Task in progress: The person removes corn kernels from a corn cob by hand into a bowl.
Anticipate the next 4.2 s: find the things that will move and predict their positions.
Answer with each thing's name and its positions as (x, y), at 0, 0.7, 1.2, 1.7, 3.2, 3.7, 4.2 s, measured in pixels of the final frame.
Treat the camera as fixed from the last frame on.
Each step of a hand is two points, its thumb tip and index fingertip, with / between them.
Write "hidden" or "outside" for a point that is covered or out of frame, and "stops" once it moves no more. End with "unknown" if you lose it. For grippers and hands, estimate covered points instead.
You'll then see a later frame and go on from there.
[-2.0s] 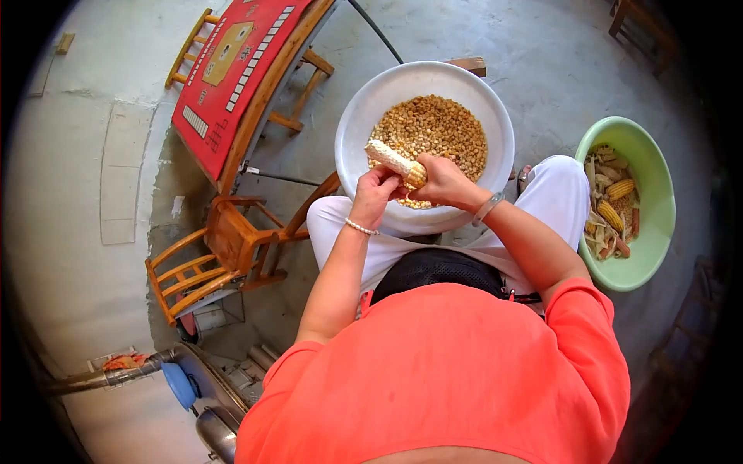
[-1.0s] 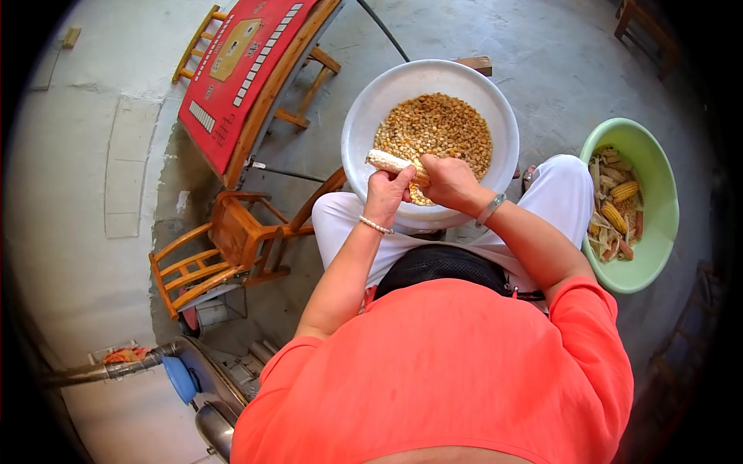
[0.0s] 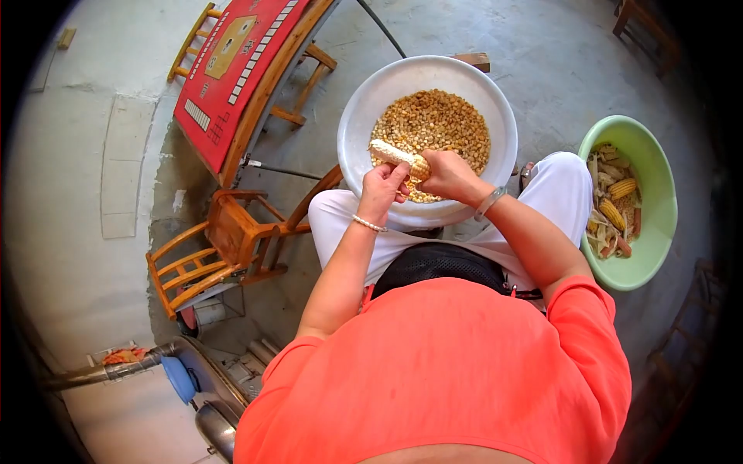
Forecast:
right hand: (422, 181)/(428, 169) (424, 185)/(426, 174) (425, 189)/(425, 177) (423, 193)/(422, 186) (425, 191)/(424, 190) (417, 182)/(421, 163) (427, 177)/(427, 167)

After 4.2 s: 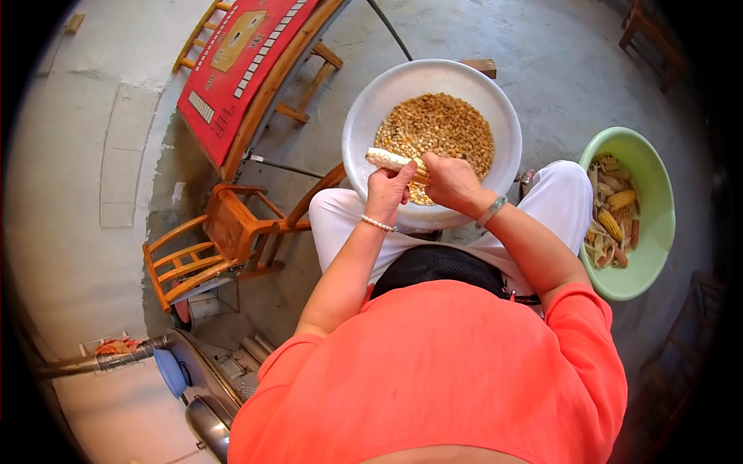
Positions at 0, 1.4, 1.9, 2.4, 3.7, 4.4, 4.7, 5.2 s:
partly shelled corn cob: (410, 167) (407, 168) (405, 144) (441, 141) (430, 164) (434, 160) (434, 159) (434, 167)
left hand: (413, 162)/(410, 170) (391, 160)/(394, 158) (408, 165)/(395, 143) (422, 166)/(419, 155) (395, 146)/(398, 144) (425, 156)/(413, 139) (410, 144)/(400, 137) (411, 146)/(395, 163)
right hand: (431, 179)/(432, 169) (419, 185)/(422, 165) (438, 129)/(420, 145) (430, 144)/(427, 124) (419, 183)/(415, 166) (417, 176)/(415, 151) (428, 173)/(430, 153) (428, 186)/(428, 168)

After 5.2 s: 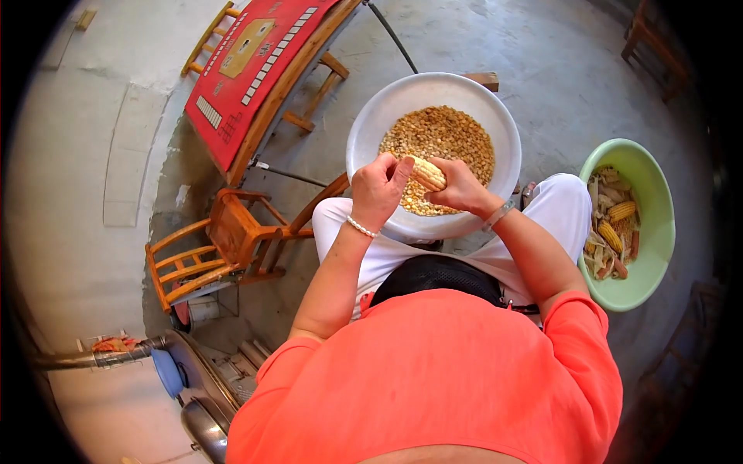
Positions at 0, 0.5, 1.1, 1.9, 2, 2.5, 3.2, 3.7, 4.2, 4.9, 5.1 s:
left hand: (412, 158)/(397, 174) (405, 156)/(400, 171) (410, 164)/(413, 164) (391, 149)/(410, 168) (389, 152)/(407, 171) (416, 172)/(407, 185) (405, 168)/(402, 190) (405, 165)/(397, 189) (401, 175)/(401, 180) (414, 178)/(415, 186) (416, 176)/(421, 182)
right hand: (429, 197)/(429, 179) (434, 204)/(425, 186) (435, 211)/(426, 194) (443, 195)/(438, 182) (442, 190)/(440, 175) (436, 177)/(438, 165) (436, 180)/(438, 169) (440, 177)/(437, 166) (441, 177)/(439, 167) (447, 177)/(446, 173) (452, 175)/(451, 171)

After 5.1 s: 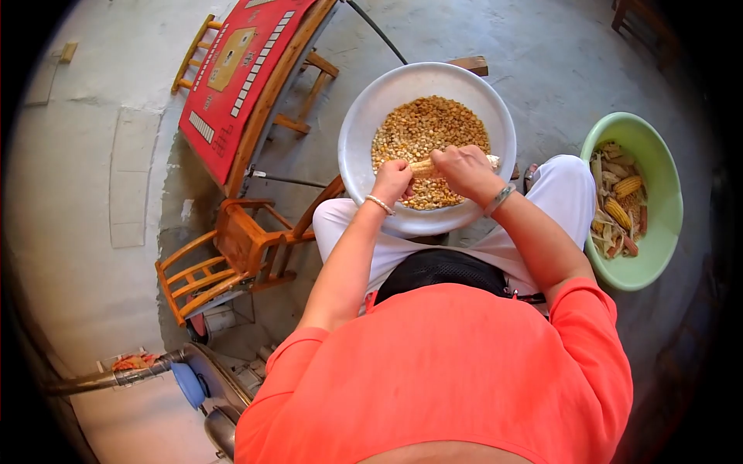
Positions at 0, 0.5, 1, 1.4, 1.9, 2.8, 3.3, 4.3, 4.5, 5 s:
left hand: (410, 171)/(416, 176) (404, 169)/(408, 158) (406, 175)/(408, 165) (404, 173)/(400, 178) (405, 178)/(399, 180) (405, 164)/(410, 172) (402, 173)/(405, 179) (404, 174)/(412, 172) (406, 174)/(411, 175) (402, 178)/(404, 188)
right hand: (446, 167)/(445, 163) (437, 175)/(439, 161) (438, 168)/(439, 160) (436, 168)/(436, 162) (439, 169)/(438, 164) (433, 165)/(433, 151) (435, 169)/(432, 158) stops

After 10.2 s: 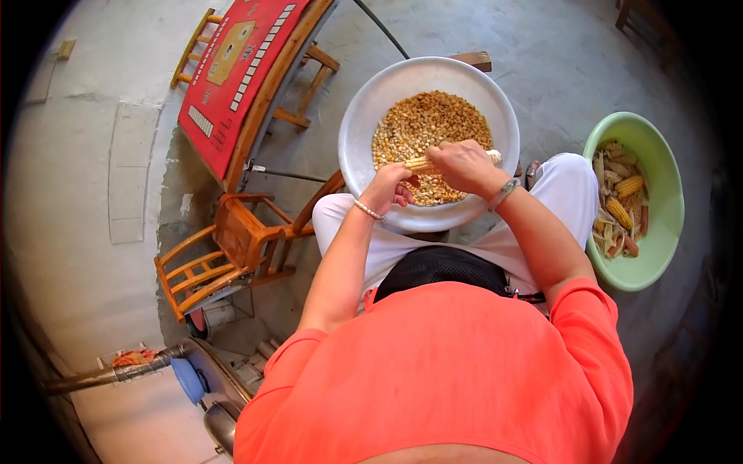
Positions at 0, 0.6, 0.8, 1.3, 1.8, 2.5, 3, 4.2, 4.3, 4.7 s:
left hand: (408, 172)/(416, 174) (407, 170)/(413, 167) (406, 168)/(407, 177) (399, 173)/(401, 185) (398, 169)/(400, 181) (402, 169)/(400, 184) (398, 170)/(403, 172) (401, 175)/(403, 189) stops

